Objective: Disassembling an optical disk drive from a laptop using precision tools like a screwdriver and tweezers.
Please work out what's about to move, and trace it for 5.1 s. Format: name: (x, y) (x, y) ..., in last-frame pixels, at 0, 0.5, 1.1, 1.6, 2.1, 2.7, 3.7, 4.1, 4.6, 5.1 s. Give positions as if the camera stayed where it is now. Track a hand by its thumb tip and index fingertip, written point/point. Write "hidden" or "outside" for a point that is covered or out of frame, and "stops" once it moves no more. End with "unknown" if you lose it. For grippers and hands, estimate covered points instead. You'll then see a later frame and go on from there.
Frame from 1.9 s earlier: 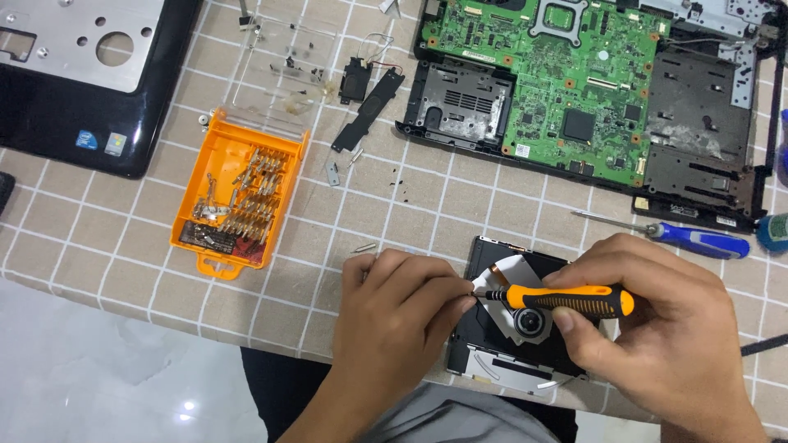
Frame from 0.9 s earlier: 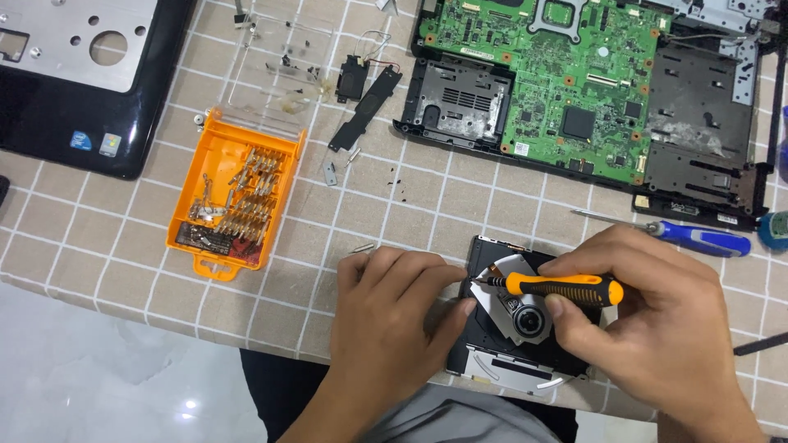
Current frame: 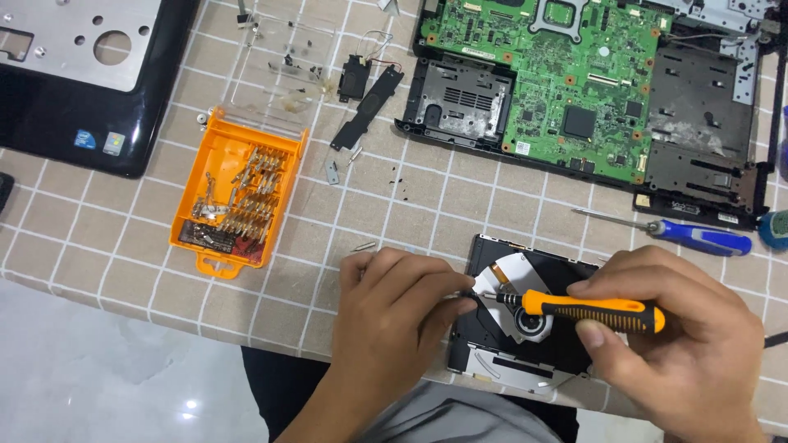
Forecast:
orange and black precision screwdriver: (576, 309) (577, 344) (542, 358) (530, 348) (578, 336) (567, 341) (529, 325) (526, 318) (524, 314) (532, 306)
left hand: (475, 297)/(466, 287) (476, 300)/(463, 268) (477, 298)/(462, 260) (473, 296)/(466, 261) (476, 294)/(467, 259) (473, 282)/(469, 262) (461, 287)/(466, 262) stops
right hand: (578, 312)/(578, 292) (577, 352)/(580, 323) (534, 370)/(550, 360) (525, 361)/(538, 350) (564, 334)/(637, 330) (574, 349)/(644, 364) (526, 332)/(570, 320) (525, 334)/(585, 333) (527, 335)/(585, 321) (538, 326)/(601, 302)

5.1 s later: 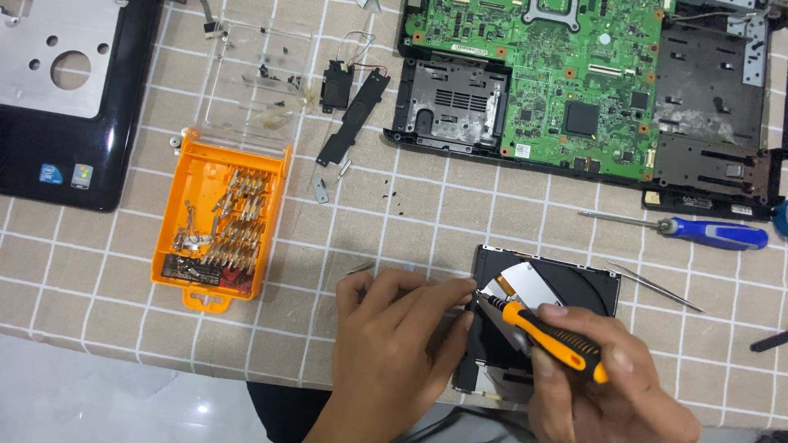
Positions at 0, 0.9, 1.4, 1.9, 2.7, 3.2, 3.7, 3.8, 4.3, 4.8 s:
orange and black precision screwdriver: (544, 335) (558, 321) (557, 322) (547, 331) (545, 331) (545, 333) (548, 334) stops
right hand: (551, 352)/(621, 335) (563, 326)/(650, 335) (561, 330)/(648, 336) (558, 347)/(635, 337) (558, 350)/(626, 345) (555, 350)/(626, 350) (559, 351)/(635, 353) (559, 351)/(638, 355) (557, 350)/(634, 352) (558, 351)/(639, 359)

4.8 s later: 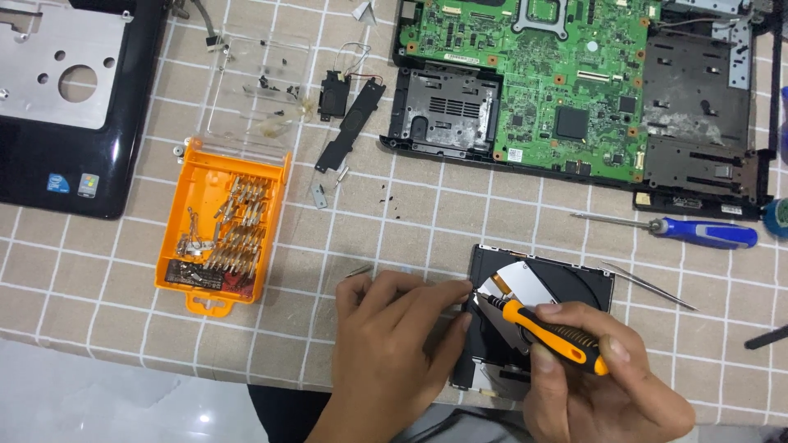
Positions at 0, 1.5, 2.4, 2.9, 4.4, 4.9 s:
right hand: (550, 347)/(625, 352) (556, 329)/(633, 330) (549, 338)/(631, 343) (536, 358)/(595, 343) (548, 352)/(617, 353) (543, 356)/(616, 353)

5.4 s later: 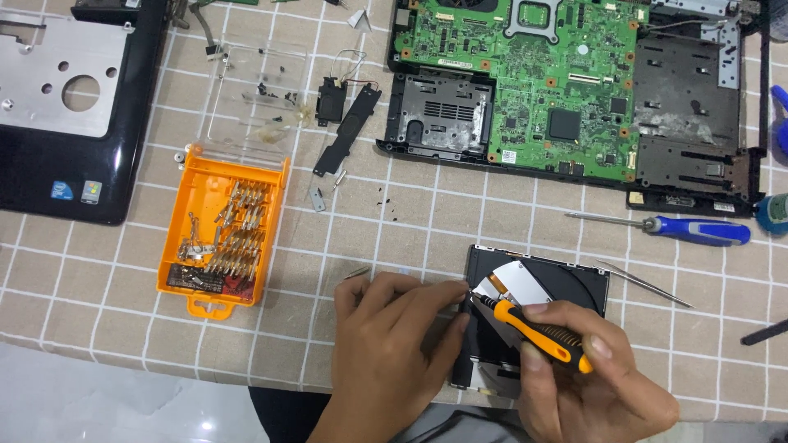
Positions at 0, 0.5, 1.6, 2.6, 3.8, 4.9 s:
orange and black precision screwdriver: (532, 331) (535, 332) (528, 328) (536, 327) (562, 311) (558, 324)
left hand: (460, 312)/(462, 288) (462, 312)/(463, 290) (463, 315)/(461, 295) (465, 312)/(472, 291) (502, 363)/(485, 302) (500, 365)/(491, 307)
right hand: (534, 346)/(603, 345) (539, 347)/(610, 350) (532, 342)/(600, 349) (540, 339)/(608, 347) (568, 318)/(638, 311) (562, 333)/(631, 327)

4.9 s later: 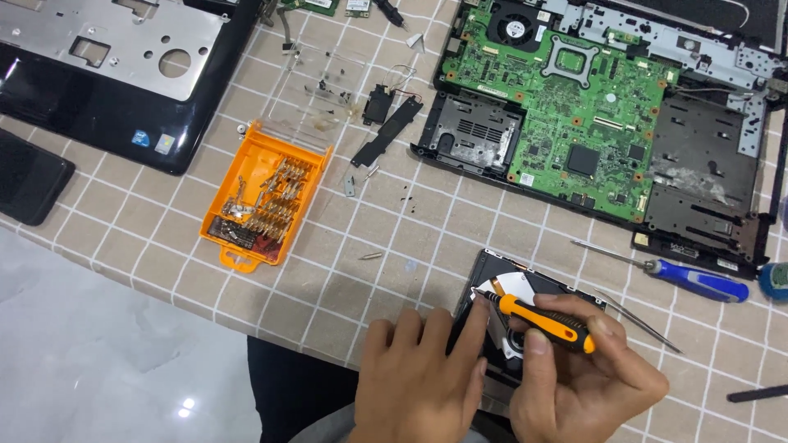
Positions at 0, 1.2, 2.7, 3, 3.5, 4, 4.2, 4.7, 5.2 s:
orange and black precision screwdriver: (538, 319) (528, 318) (528, 319) (528, 320) (550, 337) (548, 341) (550, 343) (608, 374) (581, 374)
left hand: (482, 360)/(483, 302) (467, 320)/(465, 281) (469, 321)/(465, 284) (469, 319)/(465, 285) (473, 314)/(465, 285) (461, 301)/(462, 302) (463, 304)/(463, 301) (468, 312)/(468, 295) (467, 315)/(469, 303)
right hand: (541, 329)/(601, 329) (532, 333)/(587, 336) (534, 335)/(590, 339) (533, 338)/(587, 340) (565, 344)/(636, 335) (561, 346)/(635, 345) (564, 348)/(636, 347) (622, 382)/(698, 358) (586, 379)/(660, 374)

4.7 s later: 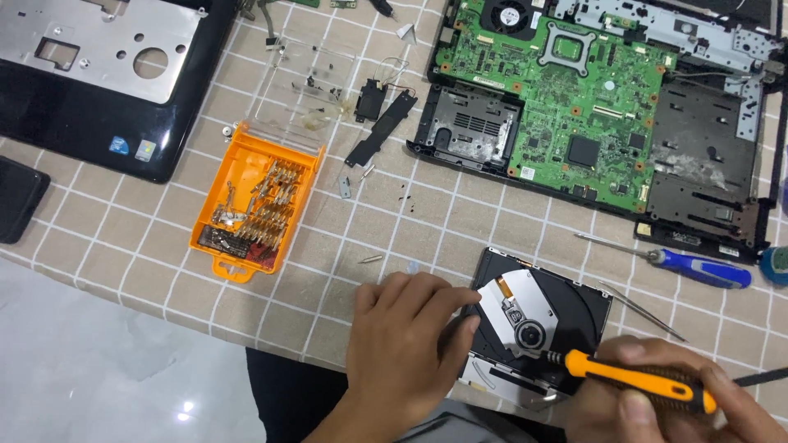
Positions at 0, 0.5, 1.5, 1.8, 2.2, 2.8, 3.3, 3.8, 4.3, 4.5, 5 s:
orange and black precision screwdriver: (623, 378) (592, 375) (584, 352) (582, 351) (580, 351) (563, 383) (555, 390) (565, 374) (544, 332) (541, 328) (537, 323)
left hand: (475, 317)/(474, 299) (474, 321)/(476, 307) (489, 340)/(493, 337) (492, 345)/(492, 336) (493, 342)/(489, 339) (491, 339)/(482, 336) (491, 338)/(486, 336) (491, 344)/(471, 286) (481, 332)/(466, 265) stops
right hand: (638, 386)/(716, 359) (598, 381)/(673, 373) (601, 358)/(660, 336) (604, 355)/(660, 335) (600, 355)/(658, 335) (582, 397)/(633, 390) (571, 407)/(625, 399) (578, 386)/(638, 384) (552, 348)/(611, 346) (549, 344)/(604, 341) (546, 342)/(599, 337)

